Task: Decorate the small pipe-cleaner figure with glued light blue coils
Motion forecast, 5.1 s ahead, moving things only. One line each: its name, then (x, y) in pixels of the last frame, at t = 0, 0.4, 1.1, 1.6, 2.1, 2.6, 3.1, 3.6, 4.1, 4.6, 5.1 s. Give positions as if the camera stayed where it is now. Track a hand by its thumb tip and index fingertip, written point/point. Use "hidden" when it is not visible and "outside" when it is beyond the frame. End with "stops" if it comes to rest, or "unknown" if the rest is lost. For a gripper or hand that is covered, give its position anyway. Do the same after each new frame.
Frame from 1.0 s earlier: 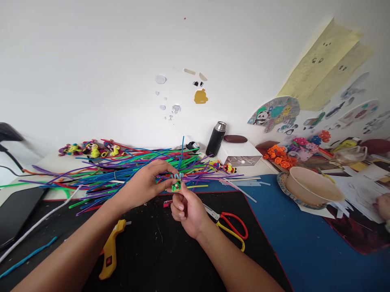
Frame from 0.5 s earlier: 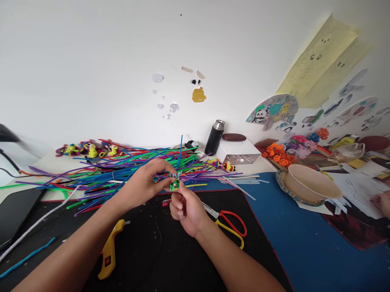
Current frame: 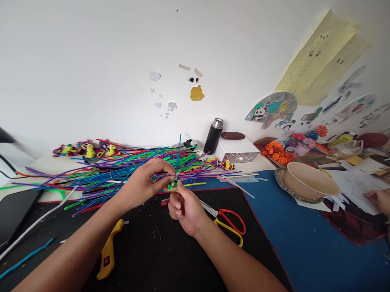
small green and red pipe-cleaner figure: (172, 185) (172, 185) (167, 186) (159, 197) (144, 216) (135, 237) stops
light blue pipe-cleaner coil: (177, 174) (176, 172) (136, 142) (154, 155) (156, 161) (154, 161) (165, 171) (179, 177) (178, 180) (176, 182) (174, 183)
left hand: (174, 177)/(174, 177) (174, 174)/(171, 177) (138, 145)/(131, 147) (152, 155)/(149, 158) (155, 161)/(152, 164) (152, 162)/(151, 165) (163, 170)/(163, 172) (176, 179)/(178, 181) (176, 183)/(176, 178) (177, 181)/(173, 181) (177, 178)/(172, 180)
right hand: (179, 176)/(180, 205) (179, 177)/(175, 199) (172, 183)/(178, 204) (164, 189)/(162, 208) (147, 208)/(161, 224) (145, 209)/(150, 221) (167, 181)/(166, 189) (181, 173)/(180, 182) (180, 175)/(180, 183) (180, 175)/(181, 185) (180, 176)/(182, 186)

